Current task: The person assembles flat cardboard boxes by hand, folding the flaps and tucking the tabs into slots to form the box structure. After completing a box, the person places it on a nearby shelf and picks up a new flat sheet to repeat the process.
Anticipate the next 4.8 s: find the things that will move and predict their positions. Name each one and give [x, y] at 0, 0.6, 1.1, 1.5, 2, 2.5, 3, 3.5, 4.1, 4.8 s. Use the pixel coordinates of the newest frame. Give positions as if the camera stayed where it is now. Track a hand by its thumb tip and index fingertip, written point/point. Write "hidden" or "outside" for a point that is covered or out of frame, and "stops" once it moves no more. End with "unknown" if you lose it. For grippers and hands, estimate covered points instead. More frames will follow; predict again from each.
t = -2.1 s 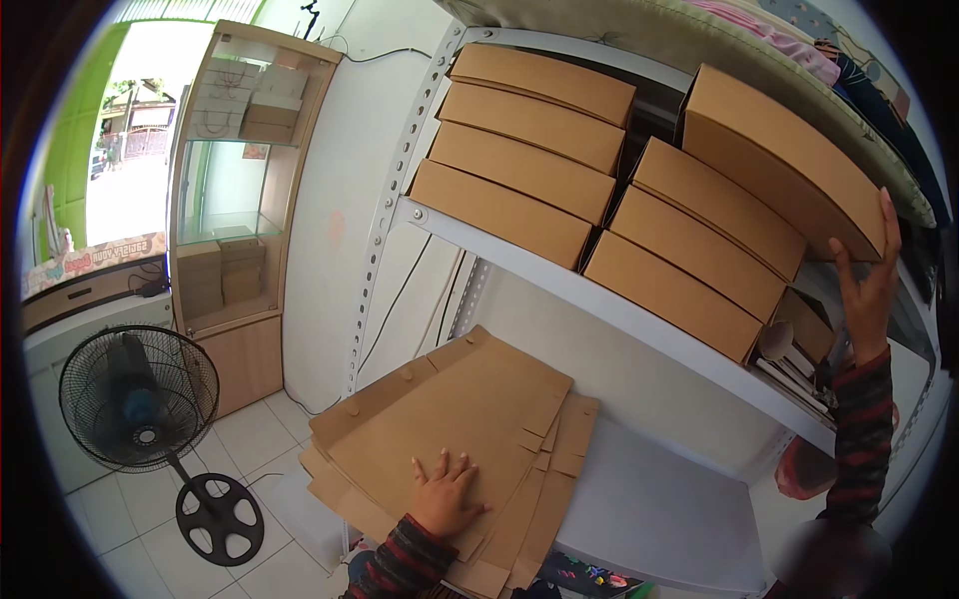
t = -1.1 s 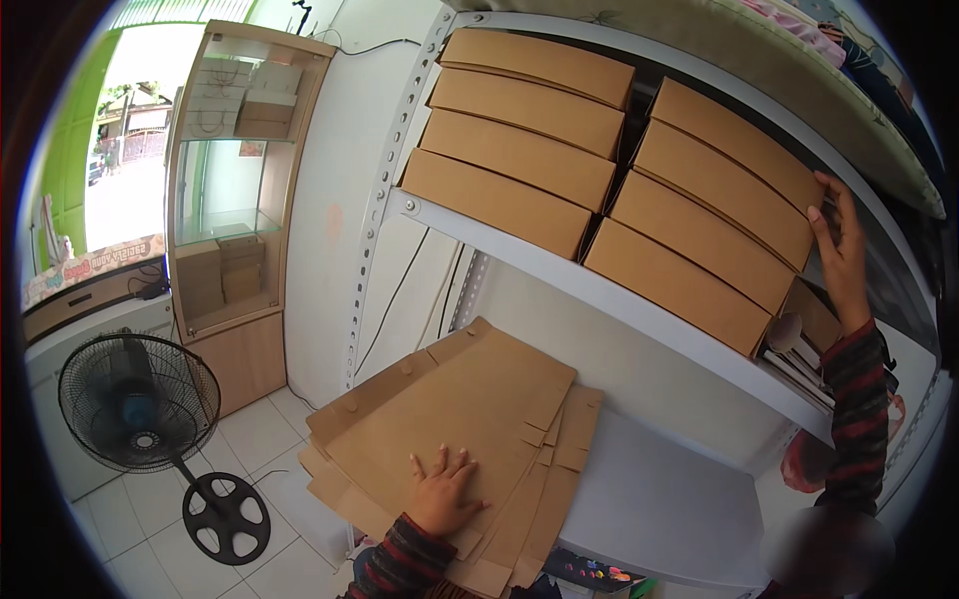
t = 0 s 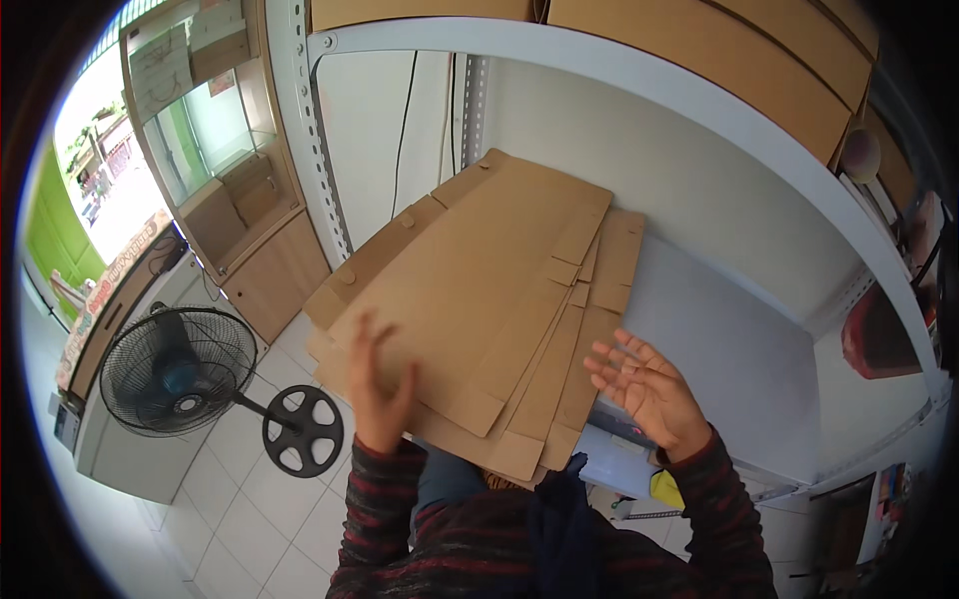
stack of flat cardboard sheets: [477, 288] [465, 292] [469, 281] [564, 320] [570, 342] [685, 397] [718, 406] [719, 385] stops
left hand: [411, 363]/[384, 320] [316, 368]/[299, 347] [291, 368]/[292, 351] [342, 358]/[359, 338] [449, 379]/[452, 338] [521, 435]/[540, 388] [468, 392]/[472, 346] [367, 343]/[346, 308] [349, 327]/[355, 308] [350, 332]/[386, 325]
right hand: [625, 369]/[613, 336] [571, 350]/[558, 333] [526, 343]/[533, 316] [691, 339]/[675, 296] [639, 442]/[654, 400] [728, 505]/[742, 465] [755, 503]/[771, 477] [589, 458]/[642, 407] [589, 441]/[591, 424] [594, 437]/[627, 418]

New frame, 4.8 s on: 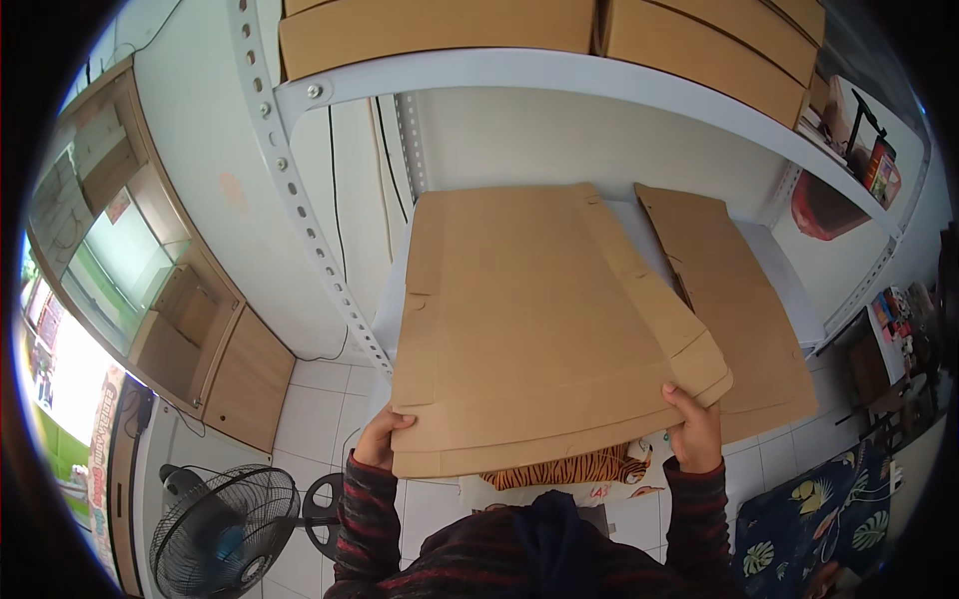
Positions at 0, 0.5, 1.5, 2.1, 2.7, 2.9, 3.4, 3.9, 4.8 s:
stack of flat cardboard sheets: [734, 307] [734, 307] [734, 307] [734, 307] [720, 319] [666, 330] [511, 332] [508, 326] [511, 336]
flat cardboard box blank: [532, 322] [644, 324] [716, 299] [724, 321] [703, 315] [651, 325] [511, 319] [512, 315] [506, 330]
left hand: [401, 410]/[423, 385] [429, 321]/[483, 301] [645, 205]/[636, 196] [658, 276]/[648, 285] [674, 408]/[661, 386] [599, 427]/[589, 402] [408, 417]/[405, 395] [408, 404]/[412, 386] [524, 488]/[517, 458]
right hand: [671, 385]/[682, 359] [793, 335]/[788, 312] [815, 399]/[818, 380] [819, 404]/[822, 388] [794, 395]/[788, 370] [760, 414]/[757, 385] [641, 412]/[643, 378] [647, 400]/[648, 374] [584, 432]/[564, 415]

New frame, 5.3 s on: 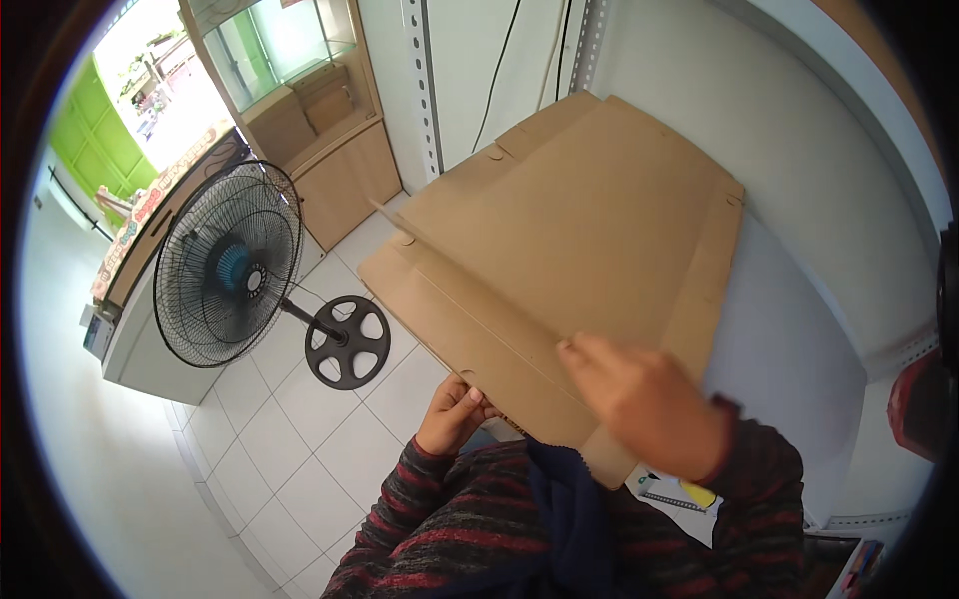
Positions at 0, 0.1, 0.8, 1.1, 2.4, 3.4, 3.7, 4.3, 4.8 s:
stack of flat cardboard sheets: [547, 292] [555, 288] [537, 297] [526, 314] [581, 264] [569, 283] stops
flat cardboard box blank: [577, 252] [574, 259] [568, 242] [574, 220] [584, 259] [567, 250] [571, 251] stops
left hand: [472, 392]/[490, 367] [471, 390]/[489, 368] [491, 390]/[506, 367] [494, 391]/[513, 377] [478, 375]/[496, 349] [388, 281]/[353, 251] [391, 275]/[365, 255] [399, 288]/[370, 260] [403, 285]/[390, 265]
right hand: [601, 394]/[580, 354] [560, 416]/[547, 381] [594, 402]/[604, 396] [617, 386]/[625, 387] [726, 296]/[756, 261] [724, 223]/[735, 220] [728, 224]/[737, 224] [735, 219]/[738, 217] [727, 215]/[734, 217]

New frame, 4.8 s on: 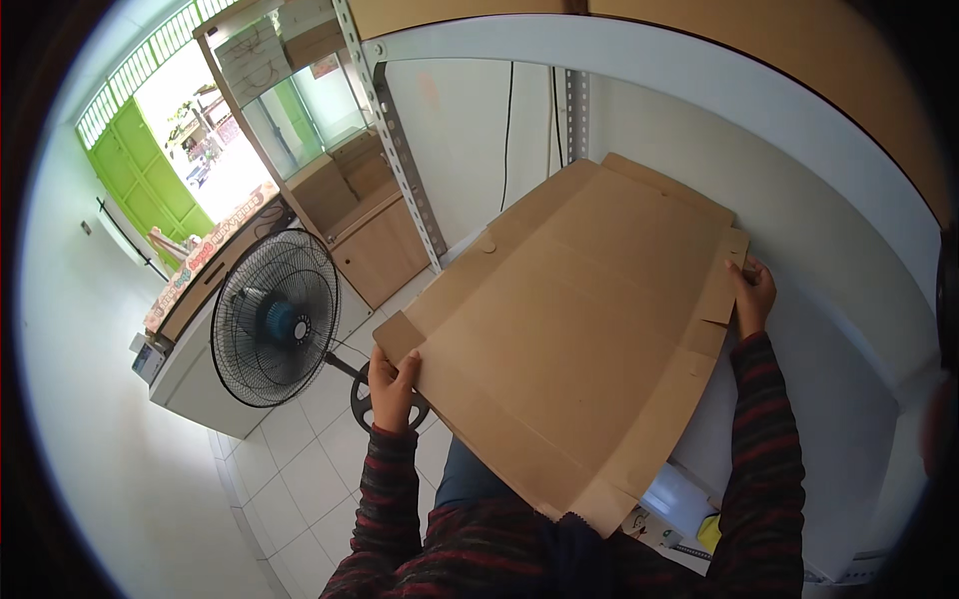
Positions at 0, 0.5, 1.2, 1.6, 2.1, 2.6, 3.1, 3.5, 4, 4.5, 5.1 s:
flat cardboard box blank: [569, 322] [561, 338] [572, 333] [580, 324] [591, 318] [587, 313] [593, 314] [582, 318] stops
left hand: [413, 352]/[404, 334] [420, 352]/[431, 338] [448, 361]/[454, 343] [461, 359]/[473, 342] [473, 364]/[491, 347] [473, 366]/[493, 356] [476, 371]/[492, 364] [474, 378]/[490, 359] [474, 379]/[422, 344] [536, 458]/[538, 404] [576, 478]/[568, 477]
right hand: [733, 262]/[743, 262] [761, 253]/[775, 251] [767, 277]/[757, 281] [757, 279]/[753, 278] [752, 275]/[748, 276] [749, 275]/[747, 276] [754, 277]/[751, 277] [761, 278]/[757, 280] [634, 515]/[640, 464] [629, 467]/[635, 452] [624, 456]/[628, 438]

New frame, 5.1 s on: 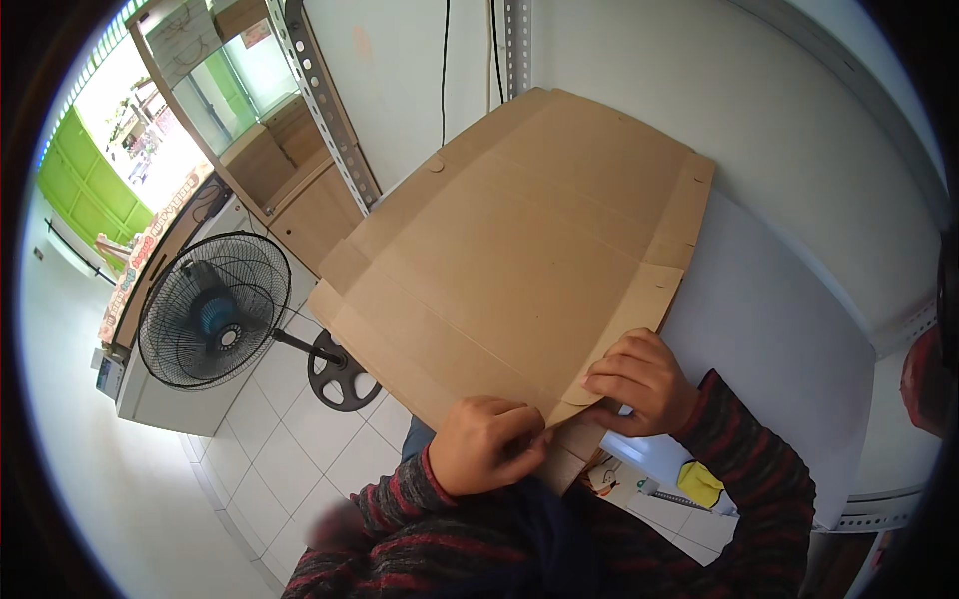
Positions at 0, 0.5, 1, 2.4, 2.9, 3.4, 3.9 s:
left hand: [541, 438]/[532, 438] [514, 422]/[508, 410] [500, 400]/[483, 330] [335, 305]/[322, 291] [353, 306]/[360, 280] [347, 277]/[348, 266] [347, 220]/[355, 229]
right hand: [593, 409]/[594, 388] [593, 430]/[606, 396] [570, 429]/[559, 415] [567, 419]/[564, 415] [552, 423]/[534, 378] [557, 476]/[590, 435] [719, 287]/[716, 291]

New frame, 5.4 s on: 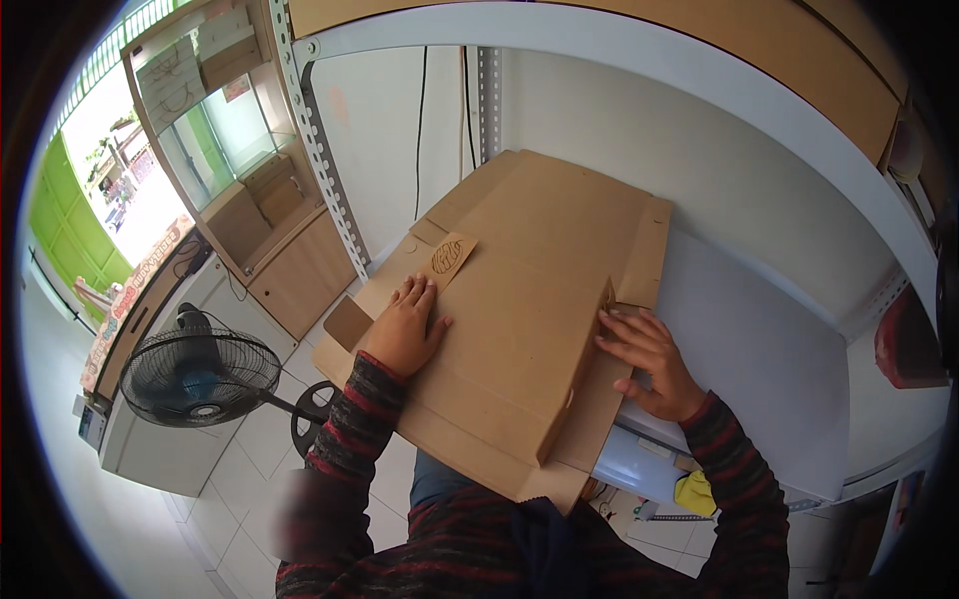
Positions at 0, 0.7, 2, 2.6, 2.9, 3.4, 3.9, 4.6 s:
flat cardboard box blank: [517, 307] [516, 298] [519, 300] [532, 291] [527, 293] [525, 295] [532, 297] [546, 289]
left hand: [445, 319]/[429, 280] [444, 322]/[429, 280] [396, 366]/[399, 313] [410, 340]/[402, 309] [469, 371]/[473, 319] [511, 390]/[494, 317] [446, 353]/[442, 361] [463, 358]/[454, 369]
right hand: [611, 383]/[602, 337] [595, 380]/[591, 356] [593, 454]/[602, 440] [631, 413]/[633, 398] [611, 427]/[598, 389] [606, 425]/[580, 369] [687, 373]/[664, 358] [663, 264]/[669, 237]

